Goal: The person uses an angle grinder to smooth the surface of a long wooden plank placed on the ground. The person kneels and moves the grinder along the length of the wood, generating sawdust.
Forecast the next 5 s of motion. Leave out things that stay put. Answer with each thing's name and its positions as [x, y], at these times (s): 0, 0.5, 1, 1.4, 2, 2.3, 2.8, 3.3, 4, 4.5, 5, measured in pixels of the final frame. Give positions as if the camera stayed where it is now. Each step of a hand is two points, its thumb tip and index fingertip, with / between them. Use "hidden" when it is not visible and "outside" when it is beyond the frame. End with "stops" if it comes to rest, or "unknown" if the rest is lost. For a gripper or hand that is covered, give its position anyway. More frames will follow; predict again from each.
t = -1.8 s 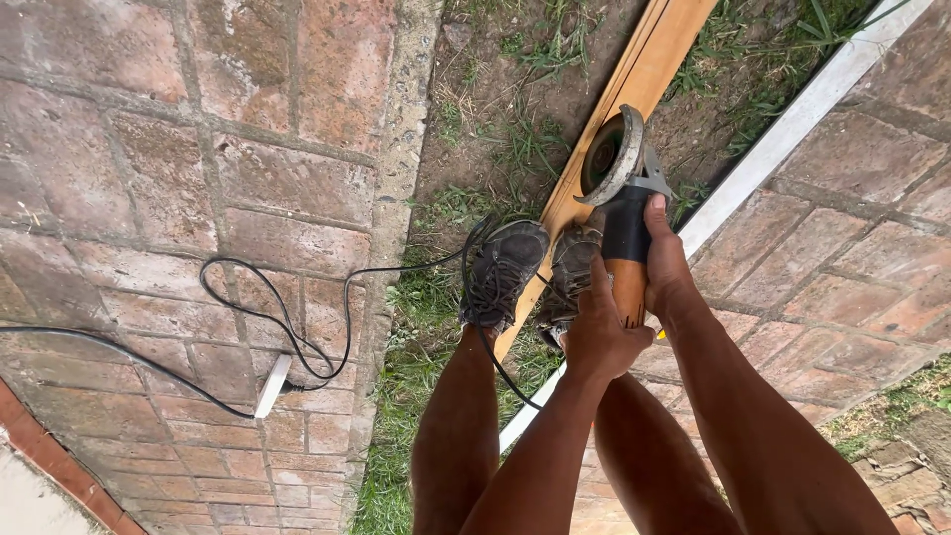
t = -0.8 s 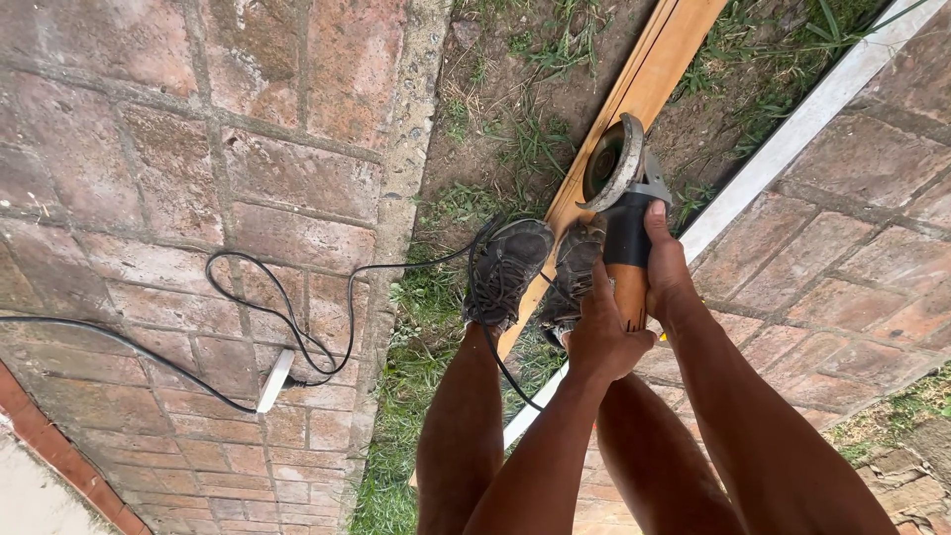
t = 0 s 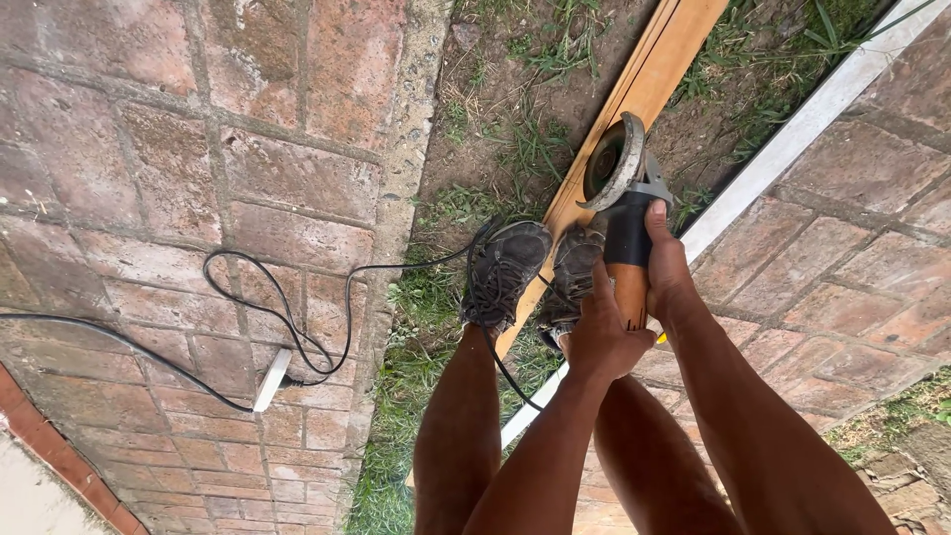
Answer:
orange and black corded angle grinder: [629, 220] [635, 213] [646, 198] [652, 190] [645, 198] [644, 201] [646, 194] [661, 174] [673, 154] [680, 140] [695, 121]
left hand: [652, 339]/[595, 261] [660, 334]/[602, 256] [671, 320]/[610, 241] [678, 314]/[616, 234] [669, 319]/[610, 238] [665, 318]/[608, 238] [668, 318]/[611, 237] [692, 299]/[626, 220] [700, 283]/[633, 203] [705, 271]/[638, 190] [715, 253]/[648, 171]
right hand: [652, 200]/[618, 229] [657, 189]/[622, 220] [665, 171]/[631, 205] [675, 164]/[636, 196] [664, 171]/[629, 203] [664, 173]/[629, 204] [670, 169]/[634, 199] [683, 149]/[645, 182] [696, 129]/[654, 165] [702, 114]/[659, 151] [717, 92]/[672, 130]

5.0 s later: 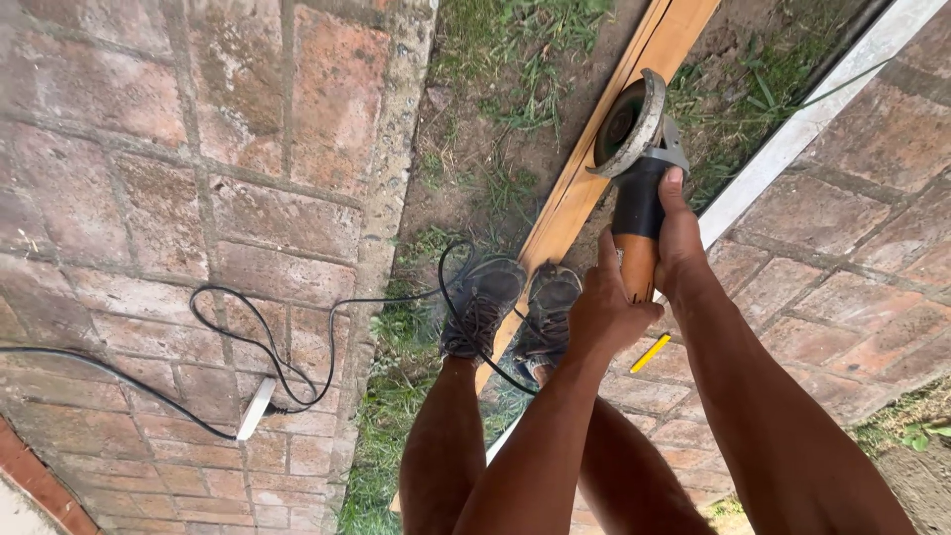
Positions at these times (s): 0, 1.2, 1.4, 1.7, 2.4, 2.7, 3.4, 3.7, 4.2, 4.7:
orange and black corded angle grinder: [642, 187] [670, 143] [671, 134] [675, 126] [684, 113] [686, 111] [696, 95] [755, 92] [607, 305] [587, 292]
left hand: [659, 309]/[603, 229] [689, 272]/[628, 190] [690, 266]/[629, 186] [693, 258]/[632, 177] [702, 246]/[639, 165] [707, 242]/[641, 162] [714, 231]/[650, 150] [756, 252]/[688, 149] [634, 439]/[577, 347] [607, 407]/[556, 334]
right hand: [660, 162]/[626, 189] [699, 117]/[655, 147] [705, 112]/[659, 143] [707, 105]/[660, 136] [723, 86]/[670, 121] [724, 82]/[671, 119] [732, 71]/[677, 107] [822, 58]/[723, 91] [636, 279]/[598, 297] [609, 275]/[576, 292]

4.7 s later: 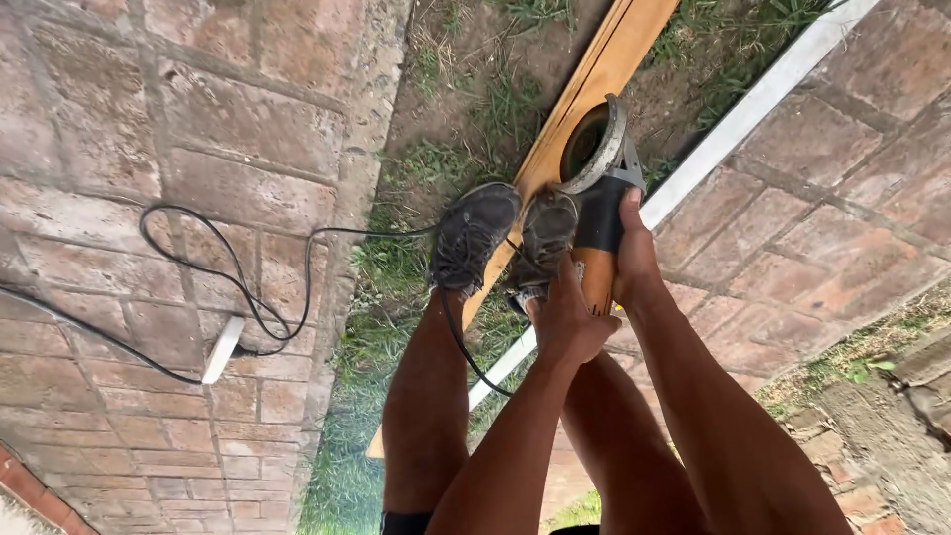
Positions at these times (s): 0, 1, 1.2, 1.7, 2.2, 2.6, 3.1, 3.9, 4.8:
orange and black corded angle grinder: [600, 207] [594, 185] [594, 183] [597, 181] [600, 177] [602, 172] [604, 169] [602, 166] [713, 289]
left hand: [619, 323]/[564, 254] [614, 298]/[559, 233] [613, 295]/[558, 231] [620, 293]/[562, 230] [626, 290]/[567, 228] [626, 286]/[569, 225] [629, 283]/[573, 222] [625, 282]/[567, 218] [727, 496]/[639, 349]
right hand: [627, 186]/[586, 210] [624, 162]/[582, 189] [625, 163]/[584, 189] [628, 159]/[587, 186] [628, 153]/[589, 181] [627, 146]/[588, 175] [629, 144]/[589, 174] [623, 140]/[586, 171] [764, 253]/[676, 265]

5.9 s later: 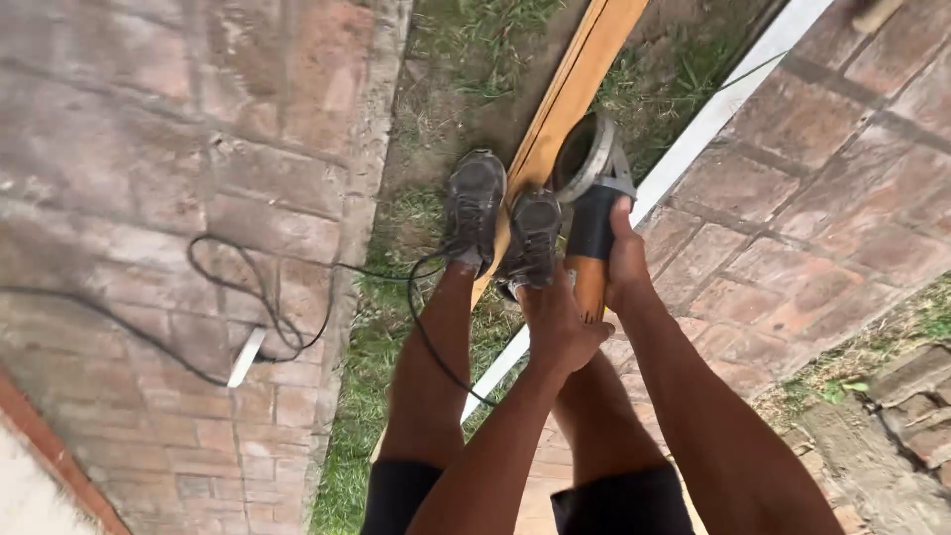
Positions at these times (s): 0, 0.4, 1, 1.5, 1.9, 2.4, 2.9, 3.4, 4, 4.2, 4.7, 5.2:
orange and black corded angle grinder: [593, 215] [575, 180] [568, 175] [570, 174] [570, 171] [570, 168] [570, 169] [570, 159] [577, 149] [586, 137] [590, 128] [593, 124]
left hand: [613, 321]/[560, 253] [593, 275]/[544, 221] [588, 271]/[541, 222] [594, 266]/[542, 217] [593, 264]/[544, 216] [596, 261]/[544, 215] [594, 260]/[544, 213] [594, 252]/[544, 204] [599, 243]/[550, 193] [608, 233]/[558, 183] [612, 225]/[562, 175] [615, 221]/[565, 173]
right hand: [616, 189]/[581, 213] [594, 156]/[564, 186] [587, 154]/[559, 183] [590, 152]/[563, 181] [591, 149]/[562, 180] [587, 146]/[561, 177] [586, 144]/[562, 177] [586, 136]/[562, 169] [597, 125]/[571, 154] [603, 113]/[577, 144] [607, 102]/[579, 136] [609, 100]/[581, 134]

